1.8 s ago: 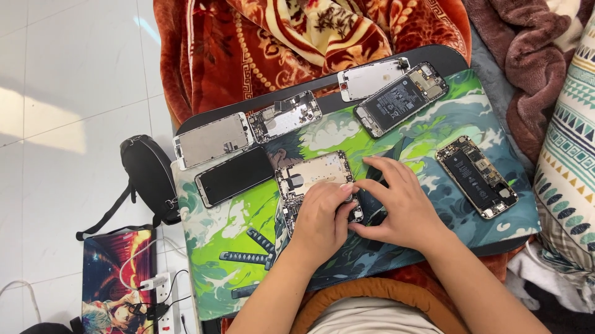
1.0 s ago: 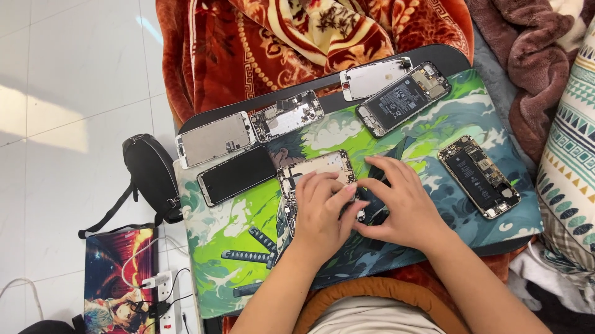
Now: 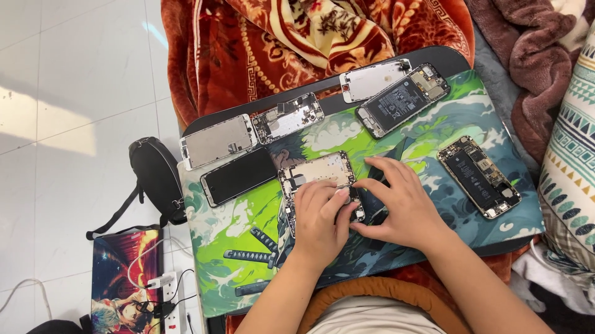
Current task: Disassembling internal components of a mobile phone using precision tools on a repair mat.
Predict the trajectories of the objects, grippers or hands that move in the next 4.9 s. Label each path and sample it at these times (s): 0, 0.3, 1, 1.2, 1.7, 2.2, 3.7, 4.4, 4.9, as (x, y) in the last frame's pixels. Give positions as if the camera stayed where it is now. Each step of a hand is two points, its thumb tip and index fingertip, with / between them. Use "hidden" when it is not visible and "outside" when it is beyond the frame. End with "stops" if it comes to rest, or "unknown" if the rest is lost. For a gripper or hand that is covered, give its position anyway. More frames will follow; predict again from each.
gray precision screwdriver: (342, 194) (343, 195) (347, 196) (347, 197) hidden hidden (348, 197) (286, 173) (297, 169)
left hand: (358, 200)/(349, 187) (370, 199)/(357, 185) (353, 202)/(350, 190) (362, 199)/(350, 187) (357, 201)/(353, 189) (355, 202)/(353, 188) (353, 199)/(352, 184) (296, 178)/(270, 163) (306, 178)/(285, 157)

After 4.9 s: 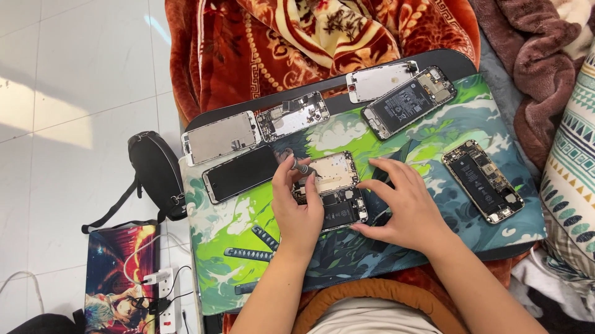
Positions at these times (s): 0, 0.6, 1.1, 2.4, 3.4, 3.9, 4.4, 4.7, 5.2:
gray precision screwdriver: (302, 168) (306, 170) (319, 176) (341, 190) (352, 198) hidden hidden hidden hidden
left hand: (311, 178)/(291, 156) (315, 179)/(295, 159) (331, 186)/(299, 158) (352, 202)/(337, 175) (359, 205)/(354, 181) (370, 211)/(367, 195) (363, 212)/(366, 199) (372, 210)/(367, 198) (368, 214)/(370, 201)
right hand: (357, 226)/(357, 186) (357, 226)/(358, 186) (352, 201)/(353, 189) (361, 229)/(368, 194) stops

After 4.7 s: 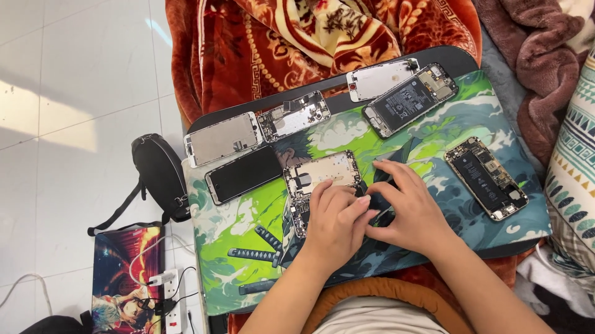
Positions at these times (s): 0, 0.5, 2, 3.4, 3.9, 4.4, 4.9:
left hand: (373, 209)/(367, 197) (369, 213)/(371, 200) (341, 191)/(313, 174) (347, 195)/(324, 173) (333, 193)/(309, 174) (330, 187)/(307, 163) (331, 186)/(311, 164)
right hand: (365, 223)/(369, 194) (364, 224)/(369, 193) (357, 198)/(358, 192) (358, 195)/(357, 196) (359, 211)/(361, 186) (356, 227)/(360, 191) (356, 227)/(362, 192)

